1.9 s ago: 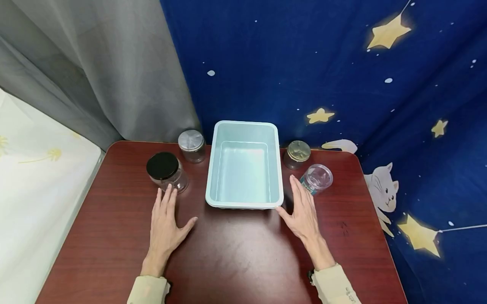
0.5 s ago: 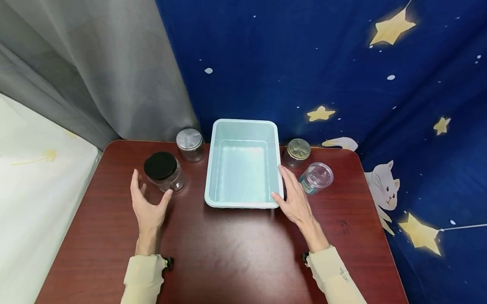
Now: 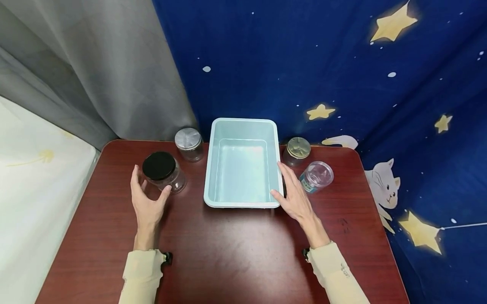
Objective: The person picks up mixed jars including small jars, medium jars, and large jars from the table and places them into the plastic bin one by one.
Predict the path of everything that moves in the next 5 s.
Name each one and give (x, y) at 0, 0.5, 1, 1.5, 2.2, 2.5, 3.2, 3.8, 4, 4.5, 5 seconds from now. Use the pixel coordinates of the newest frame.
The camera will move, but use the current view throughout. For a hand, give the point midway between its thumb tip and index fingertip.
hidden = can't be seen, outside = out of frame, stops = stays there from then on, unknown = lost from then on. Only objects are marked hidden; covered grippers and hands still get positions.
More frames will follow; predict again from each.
large clear jar with black lid: (164, 171) (164, 171) (164, 172) (164, 171) (164, 170) (165, 171) (167, 172) (168, 168) (168, 167) (171, 165) (174, 167)
left hand: (148, 176) (154, 174) (160, 173) (161, 173) (159, 172) (160, 171) (160, 171) (161, 166) (161, 165) (162, 161) (167, 159)

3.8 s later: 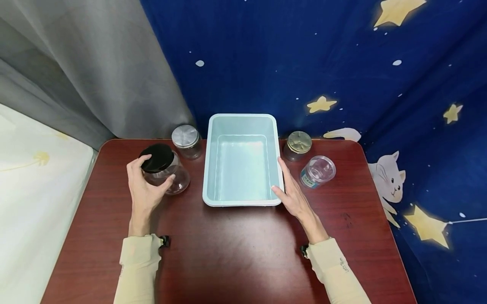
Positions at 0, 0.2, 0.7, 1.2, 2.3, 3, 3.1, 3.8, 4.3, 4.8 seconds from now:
large clear jar with black lid: (164, 168) (165, 167) (167, 165) (171, 167) (174, 161) (177, 158) (177, 155) (187, 138) (197, 135) (208, 131)
left hand: (157, 166) (157, 164) (158, 161) (162, 159) (169, 153) (170, 146) (171, 143) (184, 128) (197, 126) (213, 123)

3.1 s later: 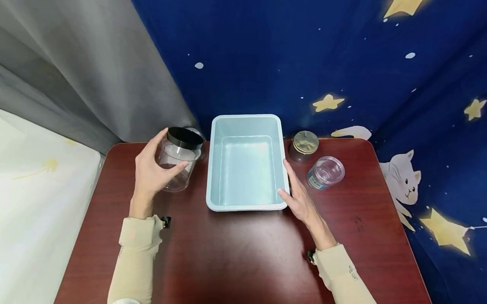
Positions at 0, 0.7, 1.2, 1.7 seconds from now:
large clear jar with black lid: (179, 159) (188, 141) (198, 138) (209, 134)
left hand: (172, 147) (185, 132) (198, 129) (213, 126)

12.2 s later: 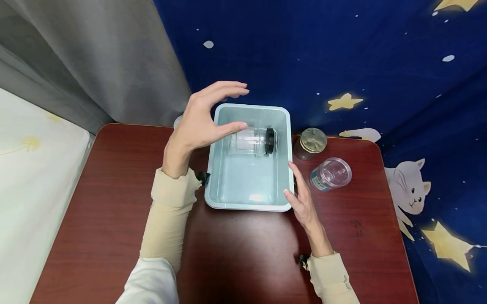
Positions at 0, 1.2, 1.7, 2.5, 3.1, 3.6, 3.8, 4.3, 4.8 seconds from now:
left hand: (244, 109) (206, 106) (198, 111) (188, 116) (184, 120) (184, 124) (184, 126) stops

